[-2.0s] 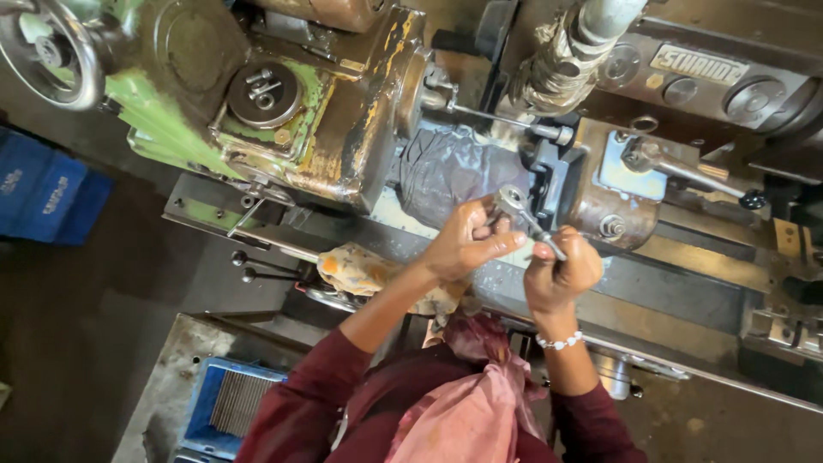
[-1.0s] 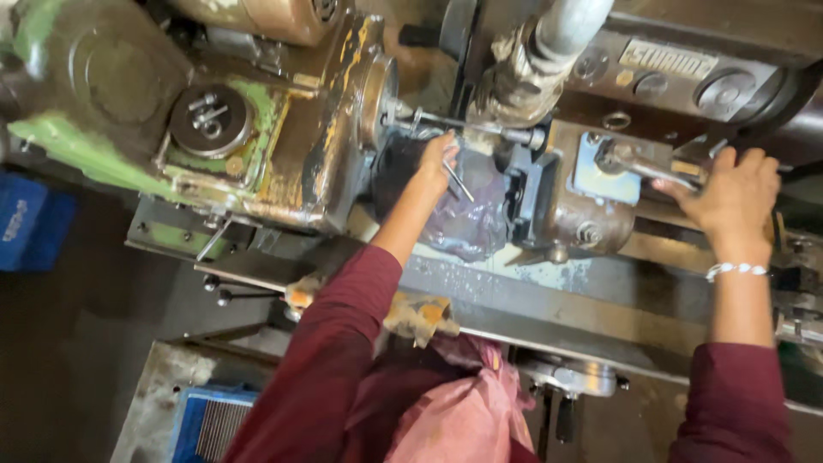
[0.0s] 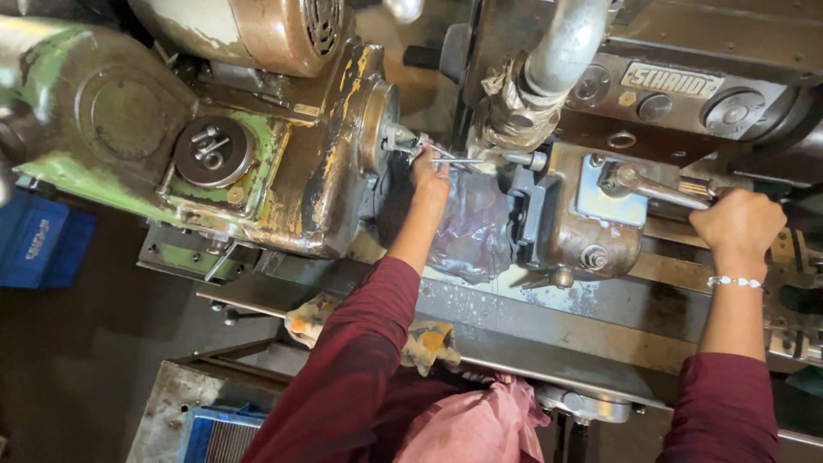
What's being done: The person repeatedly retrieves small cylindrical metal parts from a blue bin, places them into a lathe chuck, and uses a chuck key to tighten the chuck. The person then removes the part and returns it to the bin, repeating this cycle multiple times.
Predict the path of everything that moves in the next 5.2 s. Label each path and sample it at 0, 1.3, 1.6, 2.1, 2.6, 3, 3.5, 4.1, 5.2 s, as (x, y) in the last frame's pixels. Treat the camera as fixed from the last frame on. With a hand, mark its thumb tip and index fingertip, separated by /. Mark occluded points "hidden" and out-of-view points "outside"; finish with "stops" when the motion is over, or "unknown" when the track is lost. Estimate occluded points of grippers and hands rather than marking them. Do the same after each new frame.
tailstock lever with black knob: (669, 194) (665, 184) (735, 299) (735, 299) (735, 299) (735, 299) (735, 299) (735, 299) hidden
thin steel rod: (458, 161) (468, 132) (461, 150) (471, 188) stops
thin steel rod: (453, 153) (459, 137) (458, 162) (438, 226) outside outside outside outside outside
steel driving collar: (423, 144) (423, 127) (416, 146) (449, 271) stops
steel driving collar: (419, 152) hidden hidden (403, 182) outside outside outside outside outside
left hand: (427, 140)/(425, 136) (428, 127)/(426, 124) (415, 152)/(420, 146) (420, 163)/(426, 164) (220, 417)/(204, 413) outside outside outside outside
right hand: (703, 215)/(723, 215) (695, 215)/(716, 216) (723, 225)/(766, 227) (611, 407)/(617, 406) (541, 417)/(550, 403) outside outside outside outside

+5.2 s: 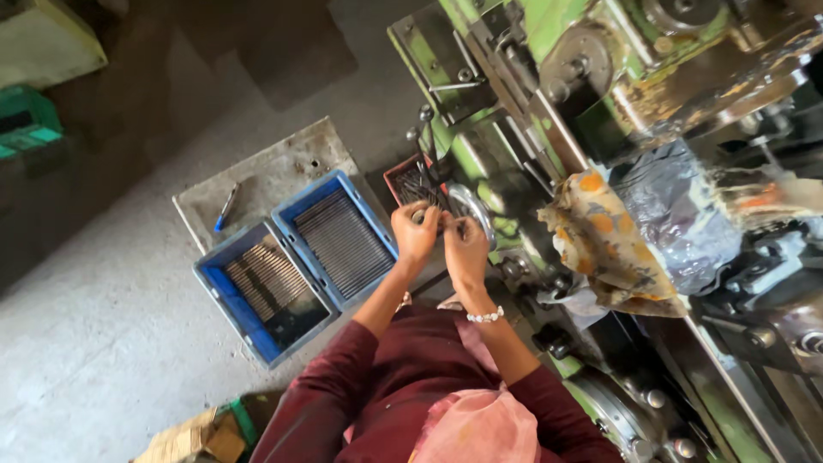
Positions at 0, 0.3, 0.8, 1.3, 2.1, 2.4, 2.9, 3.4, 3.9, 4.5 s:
thin steel rod: (431, 246) (438, 249) (355, 225) (320, 165) hidden hidden hidden hidden hidden hidden
thin steel rod: hidden hidden hidden hidden hidden hidden (273, 275) (414, 270) (475, 259) (486, 262)
steel driving collar: (422, 216) (441, 213) (538, 268) (541, 307) (525, 317) (517, 316) (505, 303) (474, 235) (512, 236) (512, 241)
small metal tightening key: (449, 224) (454, 221) (549, 276) (553, 314) (537, 322) (530, 320) (520, 306) (494, 244) (533, 251) (530, 267)
left hand: (433, 209)/(432, 221) (438, 189)/(448, 201) (375, 207)/(378, 203) (336, 173)/(332, 160) (282, 289)/(285, 280) (295, 280)/(296, 279) (283, 272)/(281, 265) (408, 206)/(423, 205) (486, 246)/(496, 237) (503, 236)/(514, 238)
right hand: (447, 214)/(449, 229) (446, 214)/(451, 210) (547, 270)/(555, 274) (555, 317)/(562, 318) (539, 318)/(541, 314) (527, 316)/(534, 314) (516, 305)/(521, 304) (495, 247)/(499, 247) (531, 251)/(533, 250) (523, 263)/(533, 261)

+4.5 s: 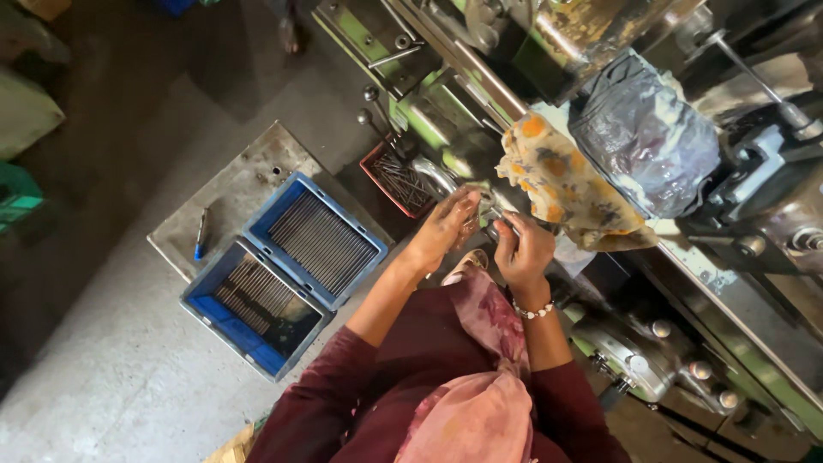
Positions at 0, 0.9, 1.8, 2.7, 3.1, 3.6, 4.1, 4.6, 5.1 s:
thin steel rod: (750, 72) (750, 72) (750, 72) (750, 72) (750, 72) outside outside outside outside
thin steel rod: (463, 226) (507, 166) outside outside outside outside outside outside outside
steel driving collar: (715, 37) (715, 37) (715, 37) (715, 37) (715, 37) outside outside outside outside
steel driving collar: (484, 199) (538, 157) (598, 76) outside outside outside outside outside outside
small metal tightening key: (507, 221) (562, 194) (591, 132) hidden hidden hidden hidden hidden hidden
left hand: (473, 196)/(486, 196) (535, 162)/(547, 135) (639, 50)/(611, 35) outside outside outside outside outside outside
right hand: (499, 219)/(507, 214) (568, 199)/(568, 193) (591, 117)/(592, 107) outside outside outside outside outside outside

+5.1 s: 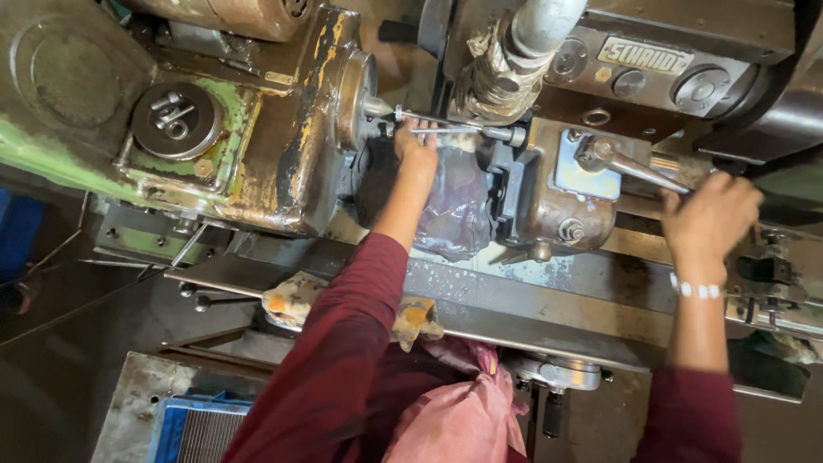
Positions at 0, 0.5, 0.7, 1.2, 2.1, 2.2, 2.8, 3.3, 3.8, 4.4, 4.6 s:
tailstock lever with black knob: (646, 175) (721, 262) stops
thin steel rod: (444, 131) hidden hidden hidden outside outside outside outside outside hidden hidden
thin steel rod: (444, 122) (488, 198) stops
steel driving collar: (352, 200) (297, 300) outside outside outside outside outside outside outside outside outside
steel driving collar: (400, 114) (438, 194) stops
left hand: (408, 116)/(412, 112) (361, 234)/(331, 228) (229, 347)/(194, 341) outside outside outside outside outside (246, 435)/(232, 428) outside outside
right hand: (685, 201)/(718, 197) outside (637, 462)/(637, 461) outside outside outside outside outside outside outside outside

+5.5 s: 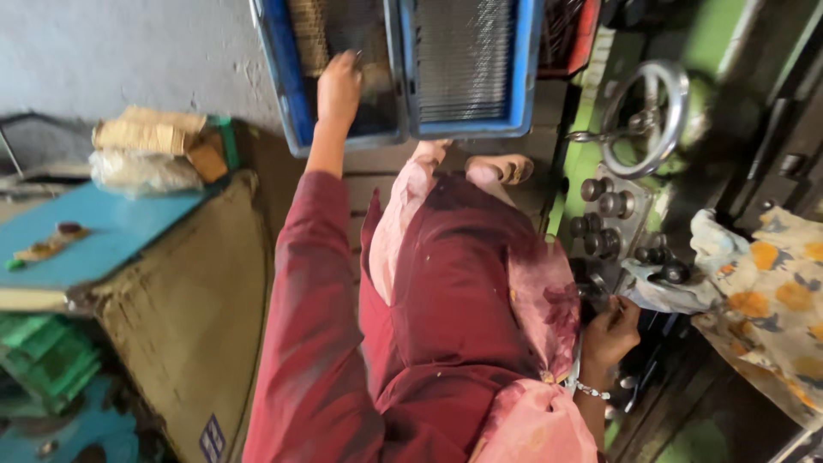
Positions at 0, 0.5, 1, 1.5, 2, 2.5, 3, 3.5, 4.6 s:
thin steel rod: (342, 59) (569, 235) (705, 357) outside outside outside outside outside outside
steel driving collar: (599, 286) (671, 275) (769, 388) outside outside outside outside outside outside
small metal tightening key: (612, 302) (666, 269) (711, 346) (726, 384) hidden hidden hidden hidden hidden
left hand: (355, 72)/(354, 60) (590, 179)/(604, 170) (689, 289)/(690, 281) (748, 412)/(793, 385) outside outside outside outside outside
right hand: (612, 298)/(616, 297) (662, 263)/(660, 262) (705, 341)/(720, 343) (735, 398)/(727, 376) (611, 380)/(616, 383) (746, 391)/(754, 368) outside outside outside

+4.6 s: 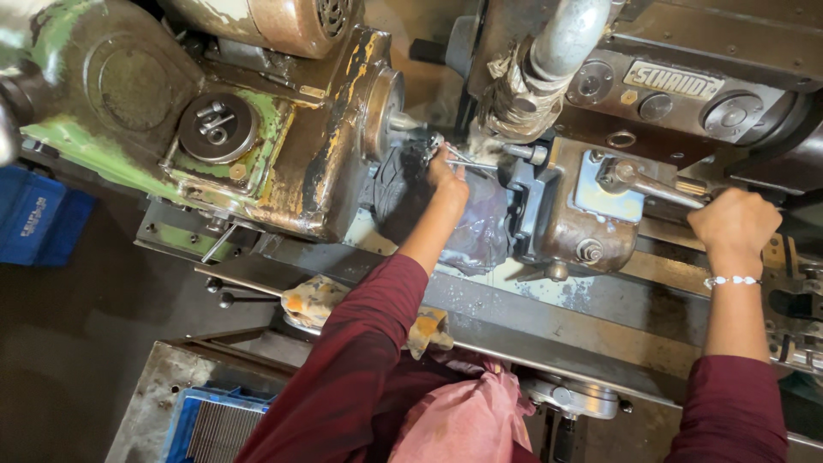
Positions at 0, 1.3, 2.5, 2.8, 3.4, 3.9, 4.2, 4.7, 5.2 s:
tailstock lever with black knob: (666, 193) (661, 198) (675, 462) (675, 462) hidden hidden hidden hidden hidden
thin steel rod: (471, 158) (465, 146) outside outside outside outside outside outside (227, 458)
thin steel rod: (473, 165) (465, 140) (375, 429) (375, 429) (375, 429) (375, 429) hidden hidden hidden
steel driving collar: (436, 141) (428, 128) (326, 392) (326, 392) (326, 392) (326, 392) hidden hidden hidden
steel driving collar: (431, 149) hidden outside outside outside outside outside outside outside
small metal tightening key: hidden hidden hidden hidden outside outside outside (462, 456) outside
left hand: (443, 145)/(442, 145) (434, 128)/(435, 126) (311, 355)/(291, 339) (259, 431)/(253, 433) outside outside (318, 457)/(333, 460) (303, 439)/(301, 432) (274, 414)/(268, 421)
right hand: (702, 215)/(724, 217) (695, 219)/(721, 222) (519, 452)/(527, 443) outside outside outside outside (455, 453)/(464, 450) outside

